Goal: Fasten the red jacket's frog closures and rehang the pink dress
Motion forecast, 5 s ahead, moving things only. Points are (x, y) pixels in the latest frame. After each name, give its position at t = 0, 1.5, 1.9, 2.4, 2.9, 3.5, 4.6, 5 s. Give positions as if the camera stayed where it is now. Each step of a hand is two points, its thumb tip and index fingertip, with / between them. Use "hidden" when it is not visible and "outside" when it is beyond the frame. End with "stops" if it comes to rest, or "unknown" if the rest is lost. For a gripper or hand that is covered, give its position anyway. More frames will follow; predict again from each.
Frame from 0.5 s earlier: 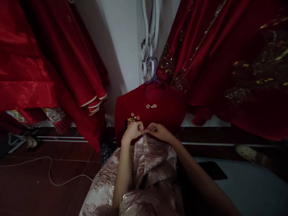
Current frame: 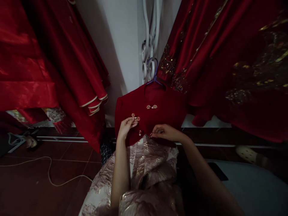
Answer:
red jacket with frog closures: (150, 112) (155, 117) (155, 118) (155, 101) (156, 108) (130, 124) stops
pink brocade dress: (143, 174) (143, 174) (143, 174) (143, 174) (143, 174) (144, 161) stops
left hand: (136, 120)/(136, 120) (156, 109)/(156, 108) (153, 105)/(155, 103) (128, 105)/(126, 91) unknown
right hand: (153, 136)/(153, 135) (164, 141)/(161, 138) (162, 97)/(157, 97) (169, 95)/(171, 101) (181, 94)/(180, 102) (184, 95)/(184, 95) (199, 102)/(200, 101) (200, 101)/(200, 100)

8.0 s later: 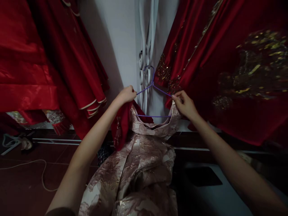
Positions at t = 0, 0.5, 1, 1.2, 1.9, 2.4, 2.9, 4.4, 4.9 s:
red jacket with frog closures: (123, 122) (124, 120) (125, 119) (126, 120) (146, 111) stops
pink brocade dress: (140, 162) (138, 175) stops
purple wire hanger: (153, 99) (151, 100) (150, 100) (150, 100) (151, 99) (152, 99) (152, 99) (151, 86) (151, 86)
left hand: (136, 93)/(134, 93) (135, 94)/(133, 98) (134, 96)/(131, 100) (134, 97)/(132, 100) (135, 102)/(134, 99) (135, 102)/(134, 99) (135, 102)/(135, 101) (147, 117)/(144, 111) (145, 118)/(145, 116)
right hand: (173, 97)/(175, 98) (151, 110)/(151, 111) (147, 107)/(150, 110) (148, 107)/(151, 109) (199, 101)/(191, 98) (204, 111)/(194, 107) (201, 116)/(194, 111) (150, 119)/(150, 113) (149, 117)/(148, 113)

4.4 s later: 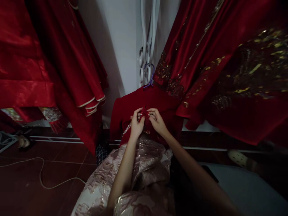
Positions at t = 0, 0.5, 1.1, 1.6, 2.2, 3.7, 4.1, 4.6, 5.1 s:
left hand: (146, 116)/(143, 109) (144, 117)/(145, 115) (146, 118)/(147, 115) (147, 117)/(150, 114) (144, 119)/(148, 112) (130, 124)/(133, 120) (133, 124)/(134, 120) (133, 122)/(133, 119) (128, 124)/(130, 122)
right hand: (149, 117)/(149, 112) (149, 116)/(148, 112) (150, 116)/(147, 109) (150, 116)/(148, 108) (148, 131)/(148, 111) (144, 128)/(141, 122) (138, 121)/(136, 116) (137, 121)/(135, 116) (145, 121)/(144, 120)

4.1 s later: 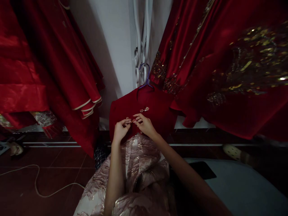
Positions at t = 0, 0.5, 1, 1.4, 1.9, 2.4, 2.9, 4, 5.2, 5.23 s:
left hand: (130, 125)/(132, 120) (131, 123)/(130, 120) (126, 125)/(128, 123) (125, 132)/(124, 130) (132, 136)/(131, 134) (137, 136)/(137, 132) (138, 135)/(136, 131) stops
right hand: (135, 122)/(133, 117) (135, 122)/(132, 117) (142, 122)/(141, 120) (145, 131)/(142, 131) (142, 135)/(141, 132) (144, 131)/(143, 128) (139, 131)/(138, 129) (138, 131)/(138, 129) (140, 133)/(139, 130) (140, 133)/(139, 130)

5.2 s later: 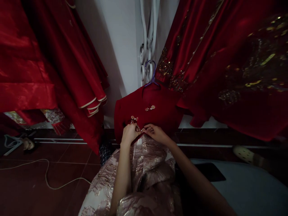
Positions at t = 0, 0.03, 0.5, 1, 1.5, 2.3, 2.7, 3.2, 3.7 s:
left hand: (142, 132)/(139, 130) (142, 132)/(139, 131) (141, 134)/(139, 131) (142, 130)/(142, 130) (134, 120)/(136, 120) (139, 120)/(138, 123) (155, 110)/(152, 108) (154, 110)/(155, 109) (153, 108)/(153, 109)
right hand: (146, 132)/(144, 128) (145, 132)/(144, 129) (144, 132)/(144, 130) (144, 131)/(145, 128) (150, 136)/(149, 133) (154, 143)/(152, 139) (163, 146)/(159, 143) (161, 131)/(157, 129) (157, 101)/(157, 99)

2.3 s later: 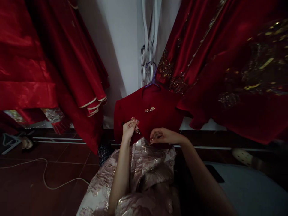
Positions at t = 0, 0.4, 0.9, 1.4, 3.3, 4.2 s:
red jacket with frog closures: (148, 113) (149, 115) (150, 117) (150, 118) (149, 108) (125, 127)
pink brocade dress: (140, 175) (140, 175) (140, 175) (140, 175) (140, 175) (143, 160)
left hand: (138, 121)/(138, 124) (155, 111)/(152, 110) (154, 111)/(154, 111) (153, 110)/(153, 110) (121, 103)/(123, 107) (129, 99)/(126, 105)
right hand: (154, 144)/(152, 140) (162, 147)/(159, 144) (160, 132)/(157, 130) (157, 102)/(157, 100) (184, 93)/(186, 99) (184, 97)/(182, 97)

